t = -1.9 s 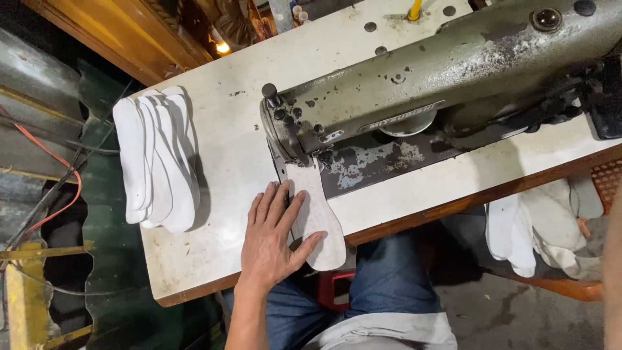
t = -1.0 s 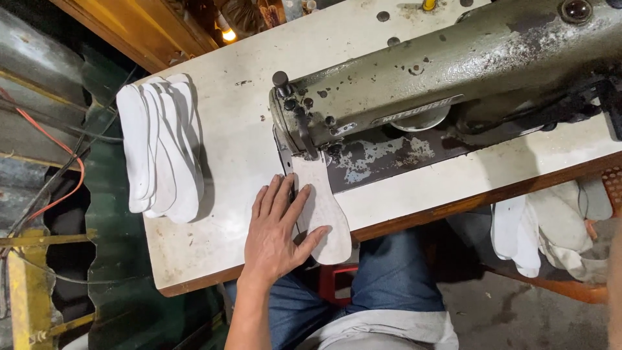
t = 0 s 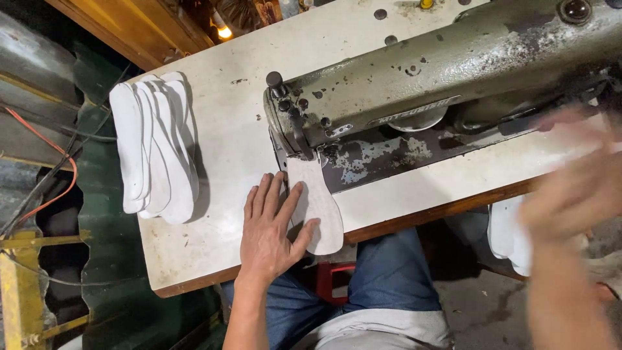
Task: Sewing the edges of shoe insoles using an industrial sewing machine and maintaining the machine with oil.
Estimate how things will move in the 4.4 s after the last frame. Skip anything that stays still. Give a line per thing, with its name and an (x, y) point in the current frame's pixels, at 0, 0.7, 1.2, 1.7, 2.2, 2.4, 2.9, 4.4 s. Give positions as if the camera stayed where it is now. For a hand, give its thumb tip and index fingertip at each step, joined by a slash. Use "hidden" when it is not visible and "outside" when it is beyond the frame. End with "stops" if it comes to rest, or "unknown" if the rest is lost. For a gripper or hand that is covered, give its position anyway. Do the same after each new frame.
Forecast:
white shoe insole: (313, 196) (309, 185) (307, 182) (308, 169) (302, 169) (302, 167) (299, 166) (262, 170)
left hand: (314, 220)/(302, 185) (318, 217)/(299, 182) (318, 216)/(299, 177) (286, 172)/(284, 151) (287, 166)/(286, 144) (287, 167)/(286, 142) (288, 161)/(288, 136) (285, 214)/(273, 184)

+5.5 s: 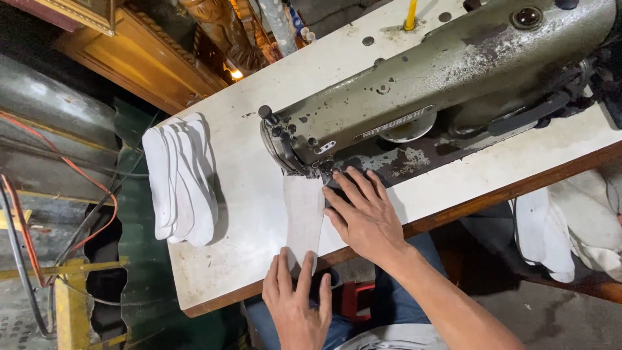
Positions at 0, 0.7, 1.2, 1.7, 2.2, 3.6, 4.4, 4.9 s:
white shoe insole: (304, 216) (309, 210) (309, 204) (310, 195) (310, 189) (300, 182) (273, 190) (298, 219)
left hand: (327, 276)/(311, 253) (323, 271)/(313, 247) (319, 253)/(310, 234) (320, 239)/(311, 221) (321, 226)/(310, 209) (319, 199)/(293, 166) (307, 230)/(282, 196) (337, 262)/(304, 231)

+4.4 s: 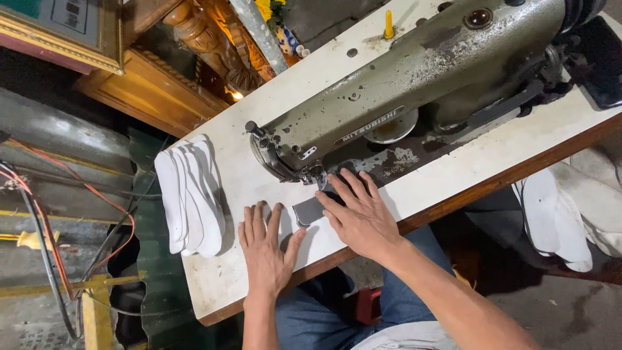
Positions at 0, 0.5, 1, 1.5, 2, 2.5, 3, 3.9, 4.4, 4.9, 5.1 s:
white shoe insole: (268, 197) (292, 222) (317, 227) (315, 216) (312, 208) (309, 201) (307, 195) (308, 192) (302, 192) (278, 181) (270, 179)
white shoe insole: hidden hidden hidden hidden hidden hidden hidden (564, 201) (553, 221) (543, 222) (538, 236)
left hand: (301, 232)/(278, 203) (331, 261)/(300, 234) (346, 274)/(323, 243) (339, 264)/(318, 232) (335, 255)/(318, 222) (328, 241)/(308, 209) (321, 231)/(301, 199) (307, 217)/(292, 187) (303, 208)/(287, 193) (292, 204)/(276, 177) (287, 205)/(266, 181)
right hand: (328, 213)/(317, 193) (327, 214)/(316, 194) (332, 212)/(318, 196) (332, 211)/(321, 196) (332, 211)/(321, 196) (332, 209)/(322, 193) (332, 208)/(325, 192) (379, 230)/(375, 214) (524, 241)/(551, 229) (534, 246)/(553, 245) (525, 244)/(538, 250)

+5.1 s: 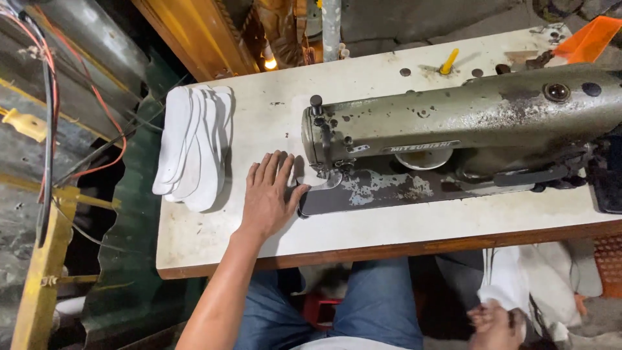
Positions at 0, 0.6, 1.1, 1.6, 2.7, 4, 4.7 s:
white shoe insole: (297, 156) (295, 133) stops
white shoe insole: (505, 297) (304, 265) (287, 231) (278, 233) stops
small oil bottle with yellow nozzle: hidden hidden hidden hidden (357, 184) (339, 180) (340, 179)
left hand: (305, 186)/(291, 155) (295, 263)/(312, 238) (279, 248)/(294, 205) (285, 245)/(290, 208) (289, 246)/(288, 209) (296, 244)/(292, 211) (297, 244)/(292, 210)
right hand: (489, 300)/(498, 309) (311, 315)/(317, 317) (431, 169)/(445, 164) (421, 150)/(442, 183) (357, 186)/(363, 176) (346, 181)/(345, 178) (346, 180)/(348, 183)

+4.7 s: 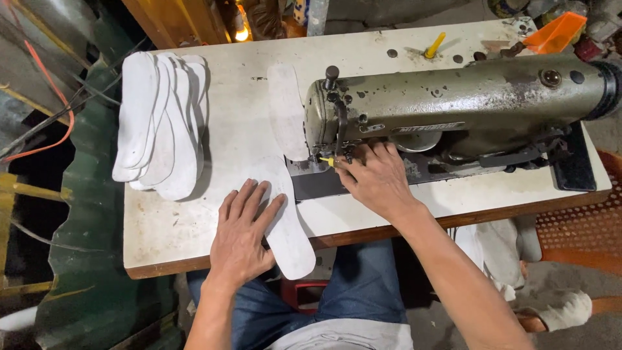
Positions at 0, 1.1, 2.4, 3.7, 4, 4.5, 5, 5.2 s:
white shoe insole: (283, 220) (283, 223) (288, 219) (289, 221) (290, 220) (291, 223) (276, 211) (265, 202)
small oil bottle with yellow nozzle: (337, 163) (378, 186) outside outside outside outside outside (538, 162)
left hand: (293, 233)/(286, 198) (294, 240)/(284, 199) (263, 245)/(284, 197) (279, 241)/(284, 197) (280, 241)/(284, 196) (288, 244)/(284, 198) (278, 253)/(272, 189) (272, 251)/(266, 184)
right hand: (343, 165)/(346, 168) (366, 197)/(375, 174) outside outside outside outside outside (520, 168)/(549, 152)

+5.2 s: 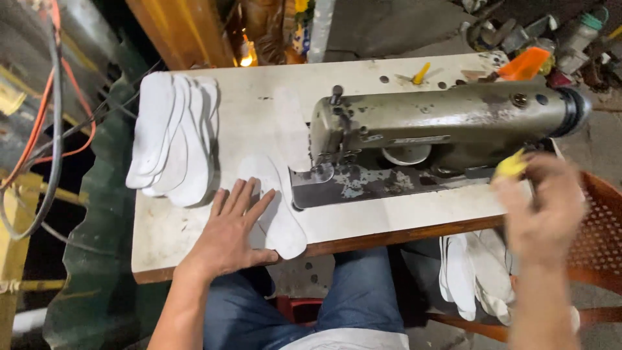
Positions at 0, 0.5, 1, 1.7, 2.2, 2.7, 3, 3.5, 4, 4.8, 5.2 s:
white shoe insole: (273, 206) (244, 201) stops
small oil bottle with yellow nozzle: (515, 168) (293, 200) (267, 155) (266, 133) (269, 112) (268, 105) (269, 108) (272, 121) (309, 199) (417, 156) hidden
left hand: (277, 256)/(273, 191) (293, 238)/(275, 203) (264, 173)/(250, 153) (261, 147)/(251, 128) (265, 118)/(259, 103) (267, 109)/(260, 93) (264, 111)/(259, 100) (259, 124)/(260, 115) (301, 212)/(296, 199) (287, 214)/(299, 205) (298, 270)/(309, 252)
right hand: (501, 174)/(523, 159) (299, 206)/(301, 190) (283, 194)/(288, 173) (281, 219)/(284, 201) (282, 219)/(285, 204) (284, 218)/(285, 205) (284, 219)/(286, 205) (282, 219)/(287, 205) (323, 212)/(325, 192) (412, 157)/(425, 165) (431, 248)/(444, 239)

